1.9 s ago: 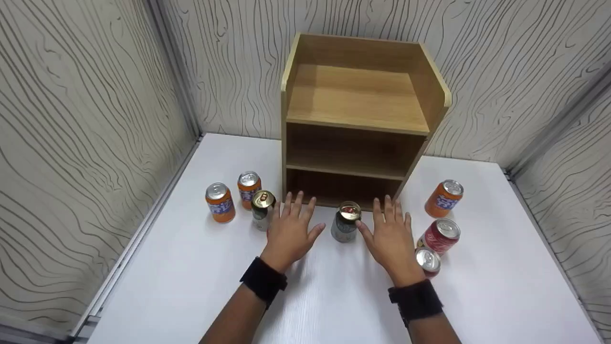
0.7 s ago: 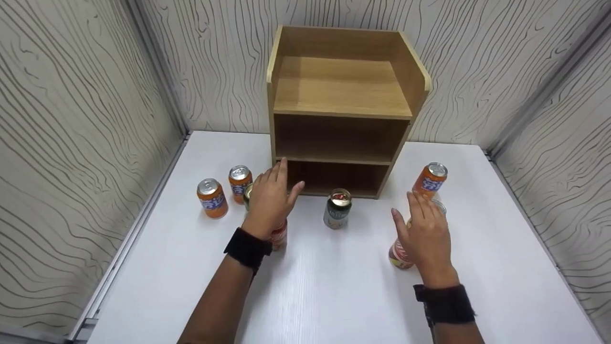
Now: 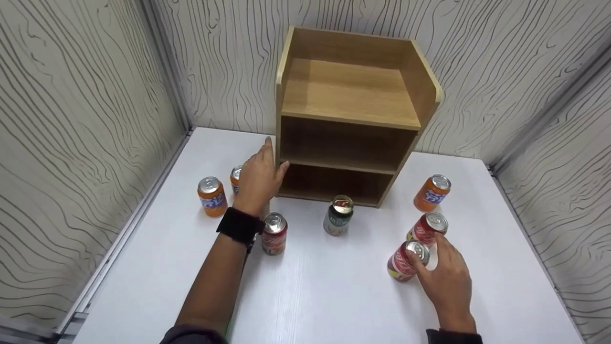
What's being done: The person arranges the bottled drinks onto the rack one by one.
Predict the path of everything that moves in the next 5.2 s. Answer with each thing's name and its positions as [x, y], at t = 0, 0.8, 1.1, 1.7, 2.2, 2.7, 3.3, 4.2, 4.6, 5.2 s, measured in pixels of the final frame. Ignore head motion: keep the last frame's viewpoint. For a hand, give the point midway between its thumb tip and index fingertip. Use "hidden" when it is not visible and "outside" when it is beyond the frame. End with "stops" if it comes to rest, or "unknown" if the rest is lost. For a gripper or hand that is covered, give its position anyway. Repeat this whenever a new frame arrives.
red Coca-Cola can: [408, 261] [408, 261] [410, 250] [409, 249] [408, 247] [406, 248] [406, 247] [411, 236] [412, 227] [410, 217]
left hand: [287, 158] [288, 140] stops
right hand: [430, 251] [428, 258] [426, 259] [421, 259] [418, 259] [418, 258] [419, 257] [425, 247] [427, 237] [427, 227]

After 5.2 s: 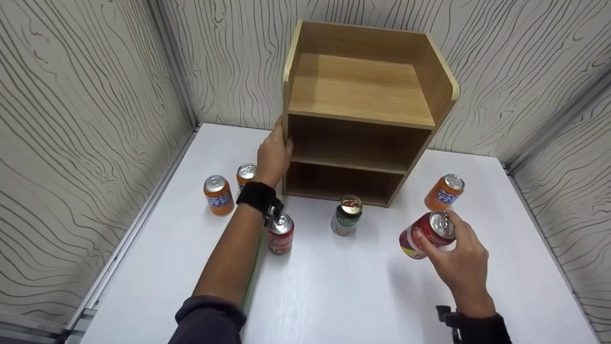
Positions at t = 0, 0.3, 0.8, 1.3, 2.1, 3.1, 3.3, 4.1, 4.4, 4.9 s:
red Coca-Cola can: [427, 235] [427, 231] [427, 226] [428, 220] [429, 213] [426, 201] [424, 198] [414, 185] [413, 178] [412, 170]
right hand: [440, 231] [439, 227] [440, 221] [441, 215] [441, 205] [439, 193] [436, 191] [425, 177] [423, 170] [421, 161]

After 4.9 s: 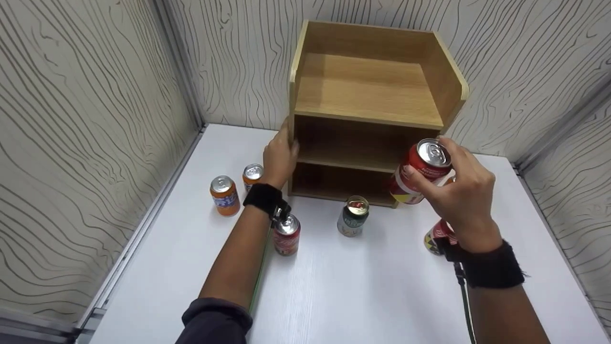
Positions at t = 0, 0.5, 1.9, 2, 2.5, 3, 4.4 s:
red Coca-Cola can: [420, 171] [417, 164] [403, 137] [402, 134] [393, 121] [384, 107] [363, 76]
right hand: [429, 162] [428, 154] [412, 125] [411, 122] [402, 107] [391, 96] [368, 62]

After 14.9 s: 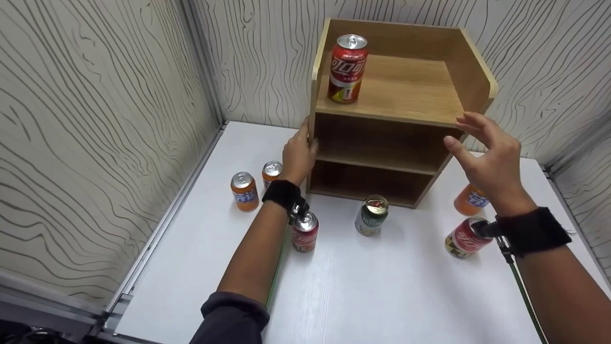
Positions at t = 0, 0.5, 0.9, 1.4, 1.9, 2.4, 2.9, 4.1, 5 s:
right hand: [461, 136] [472, 145] [481, 150] [490, 162] [492, 174] [498, 188] [508, 200] [507, 231] [496, 243]

